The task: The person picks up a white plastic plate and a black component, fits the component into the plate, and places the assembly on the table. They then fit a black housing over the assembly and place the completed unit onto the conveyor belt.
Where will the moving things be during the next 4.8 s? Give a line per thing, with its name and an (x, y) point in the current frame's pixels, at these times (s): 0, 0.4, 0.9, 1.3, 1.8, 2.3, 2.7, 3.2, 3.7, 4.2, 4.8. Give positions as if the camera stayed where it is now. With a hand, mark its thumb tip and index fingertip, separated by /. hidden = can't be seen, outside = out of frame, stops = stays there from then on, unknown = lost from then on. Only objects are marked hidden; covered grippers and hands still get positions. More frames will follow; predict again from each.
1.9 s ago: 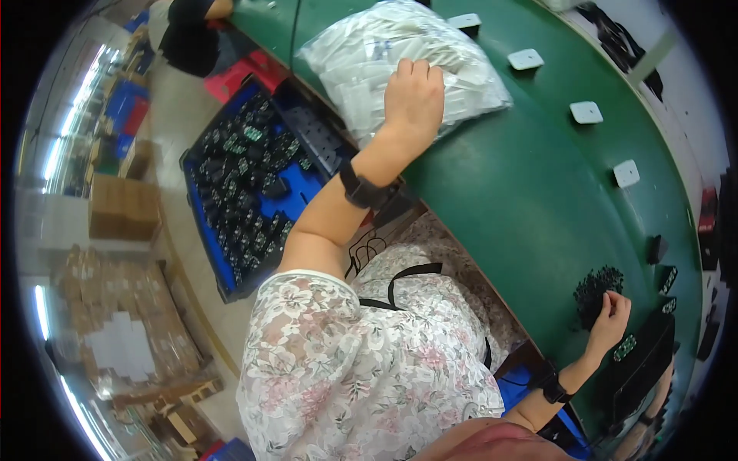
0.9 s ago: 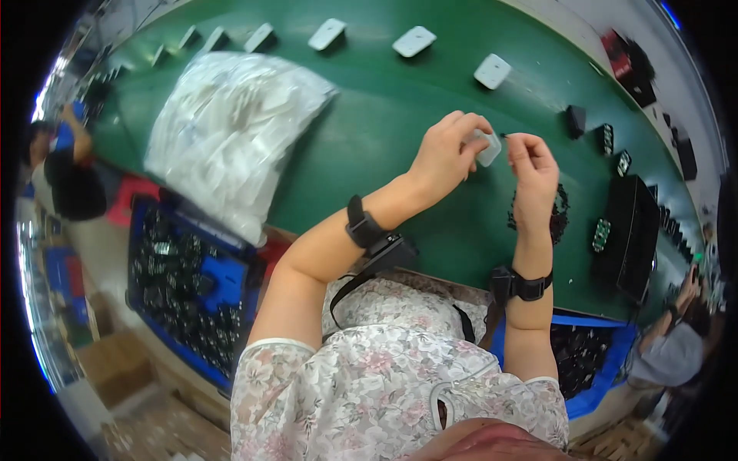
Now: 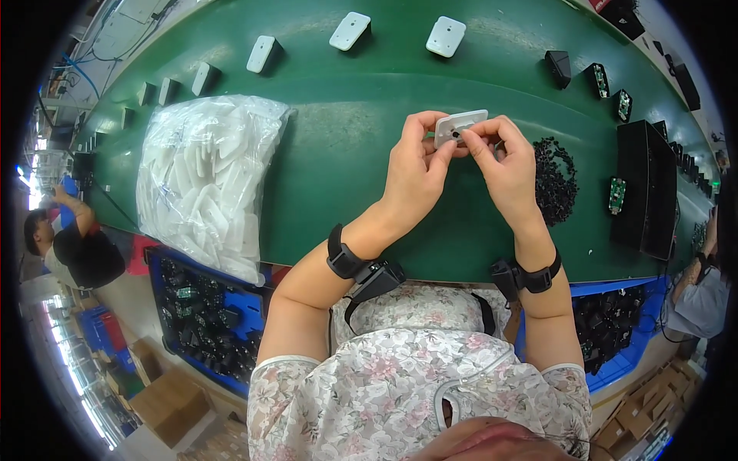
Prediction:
white plastic plate: (460, 126) (457, 123) (460, 140) (465, 131) (434, 142) (455, 140) (450, 141) (468, 102) (481, 71) (491, 49) (462, 52)
black housing with circuit board: (558, 68) (558, 68) (558, 68) (558, 68) (550, 58) (535, 88) (474, 122) (447, 137) (462, 138) (485, 61) (462, 61)
left hand: (448, 141)/(444, 120) (445, 137)/(438, 127) (449, 142)/(444, 132) (430, 120)/(434, 116) (439, 129)/(421, 106) (443, 150)/(452, 116) (424, 130)/(436, 104) (421, 137)/(444, 117) (438, 156)/(442, 122) (481, 47)/(476, 57) (429, 89)/(410, 78)
right hand: (466, 134)/(471, 135) (459, 136)/(467, 139) (462, 147)/(474, 134) (468, 130)/(477, 124) (532, 53)/(542, 40) (542, 88)/(536, 61) (489, 137)/(486, 101) (469, 149)/(458, 117) (466, 143)/(457, 110) (540, 177)/(547, 147) (538, 174)/(543, 173)

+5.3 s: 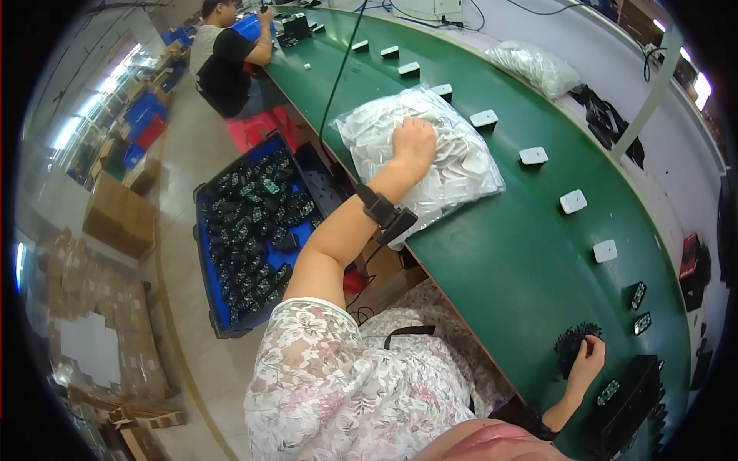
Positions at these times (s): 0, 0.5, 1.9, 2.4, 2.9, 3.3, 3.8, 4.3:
white plastic plate: hidden (476, 137) (584, 283) (581, 286) (587, 288) (586, 288) (581, 295) (575, 299)
left hand: (423, 138)/(423, 134) (464, 150)/(477, 137) (567, 289)/(575, 284) (564, 290)/(573, 284) (560, 294)/(565, 285) (563, 291)/(562, 285) stops
right hand: (586, 340)/(589, 337) (600, 337)/(600, 338) (575, 296)/(575, 295) (573, 298)/(572, 299) (569, 299)/(570, 302) (567, 299)/(571, 301) (564, 302)/(572, 301) (558, 305)/(566, 306)

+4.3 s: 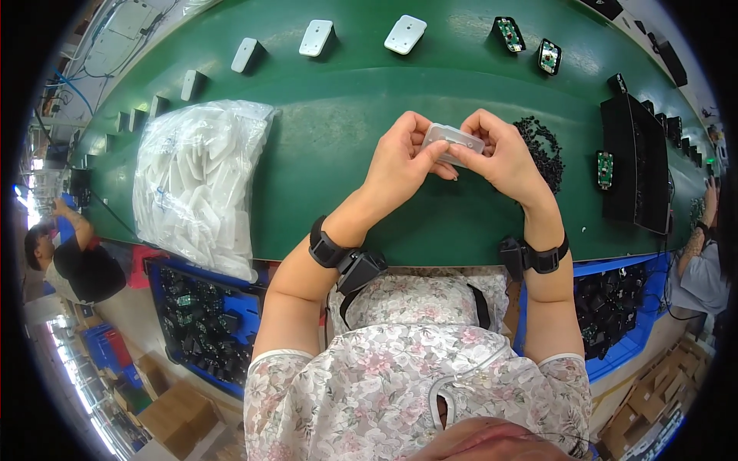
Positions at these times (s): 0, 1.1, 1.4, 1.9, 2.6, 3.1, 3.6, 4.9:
white plastic plate: (453, 144) (427, 136) (420, 144) (438, 114) (456, 83) (454, 36) (421, 32) (421, 32)
black housing with circuit board: (507, 35) (482, 87) (431, 127) (420, 139) (453, 72) (451, 46) (423, 40) (423, 40)
left hand: (443, 137)/(438, 133) (424, 144)/(426, 108) (403, 124)/(423, 91) (393, 136)/(425, 113) (441, 89)/(433, 72) (449, 40)/(436, 58) (353, 143)/(332, 137) (428, 113)/(417, 97)
right hand: (453, 148)/(465, 139) (499, 92)/(494, 64) (464, 129)/(454, 99) (455, 140)/(443, 113) (489, 94)/(489, 71) (504, 168)/(510, 157) (528, 144)/(530, 141) (479, 106)/(473, 88)

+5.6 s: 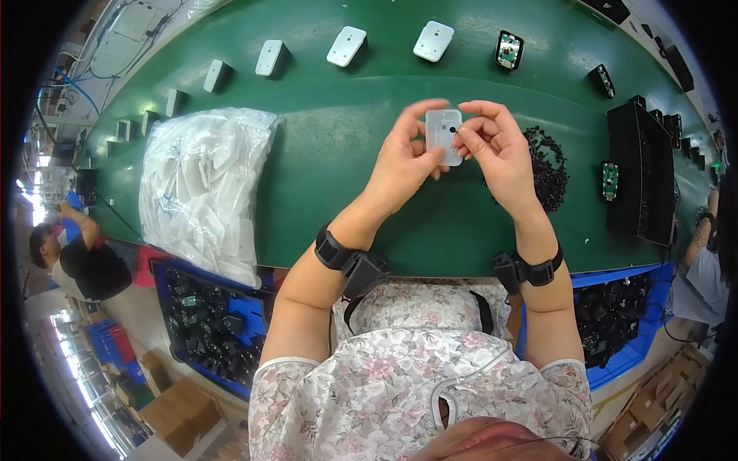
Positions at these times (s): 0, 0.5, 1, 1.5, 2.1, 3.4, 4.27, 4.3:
white plastic plate: (443, 137) (438, 127) (446, 145) (434, 117) (453, 127) (410, 129) (435, 140) (432, 140)
small black component: (453, 129) (450, 130) (461, 118) (443, 129) (449, 135) (412, 120) (446, 136) (444, 136)
black housing with circuit board: (507, 51) (507, 51) (507, 51) (507, 51) (507, 51) (474, 44) (483, 108) (472, 111)
left hand: (451, 145)/(448, 118) (443, 137)/(443, 129) (438, 127)/(435, 118) (430, 129)/(430, 116) (449, 142)/(450, 135) (401, 101)/(403, 100) (431, 136)/(438, 104) (424, 130)/(430, 97)
right hand: (466, 131)/(463, 107) (459, 134)/(458, 123) (469, 124)/(472, 123) (456, 136)/(462, 134) (460, 138)/(463, 136) (475, 38)/(492, 35) (496, 116)/(496, 87) (489, 120)/(487, 90)

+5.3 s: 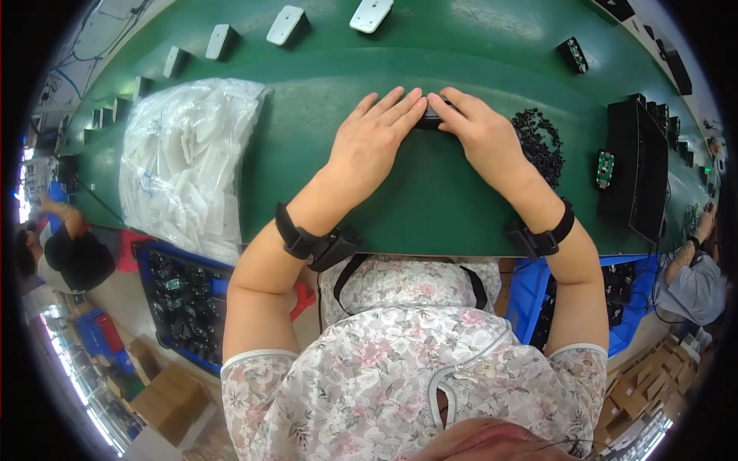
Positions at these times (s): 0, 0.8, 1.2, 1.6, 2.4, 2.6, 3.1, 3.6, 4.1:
white plastic plate: hidden (476, 23) (448, 16) stops
white plastic plate: hidden hidden hidden hidden (430, 90) (462, 106) (460, 139) (439, 105) (447, 96)
small black component: hidden hidden hidden hidden (466, 81) (485, 77) (453, 95) (434, 107) (442, 105)
black housing with circuit board: (430, 112) (468, 33) (448, 26) stops
left hand: (397, 131)/(422, 99) (456, 21)/(447, 33) (443, 60)/(418, 46) (209, 142)/(196, 142) (409, 89)/(404, 67) (449, 110)/(440, 95) (456, 138)/(452, 138) (436, 113)/(435, 99) (439, 116)/(442, 100)
right hand: (449, 120)/(437, 96) (512, 170)/(522, 150) (524, 149)/(528, 144) (540, 134)/(542, 134) (477, 85)/(477, 81) (493, 82)/(492, 78) (466, 97)/(470, 96) (447, 109)/(456, 112) (452, 102)/(461, 107)

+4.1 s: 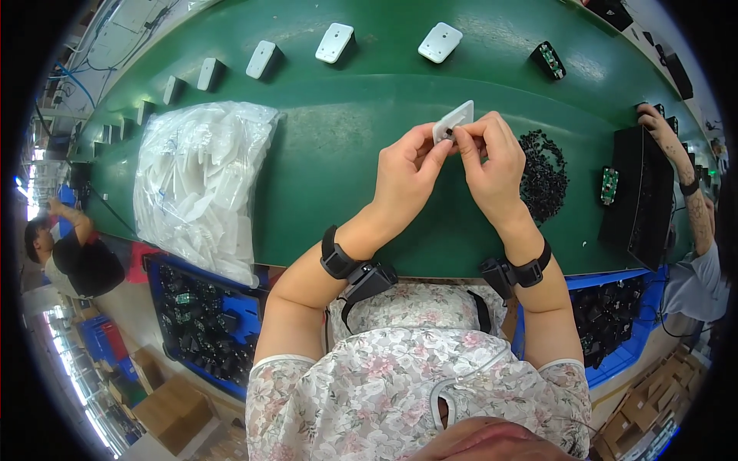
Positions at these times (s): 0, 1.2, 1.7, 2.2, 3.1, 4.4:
white plastic plate: (453, 122) (453, 137) (425, 151) (461, 144) hidden (473, 52)
small black component: (449, 131) (444, 135) (427, 144) (465, 144) hidden hidden
black housing with circuit board: (548, 61) (548, 61) (532, 52) (546, 85) (458, 142) (488, 54)
left hand: (445, 142)/(448, 127) (434, 136)/(438, 118) (424, 127)/(424, 117) (444, 153)/(454, 124) (433, 150)/(454, 127) (470, 48)/(446, 42)
right hand: (457, 128)/(467, 133) (453, 143)/(468, 137) (518, 54)/(540, 39) (544, 90)/(551, 74) (481, 144)/(466, 121) (616, 116)/(630, 103)

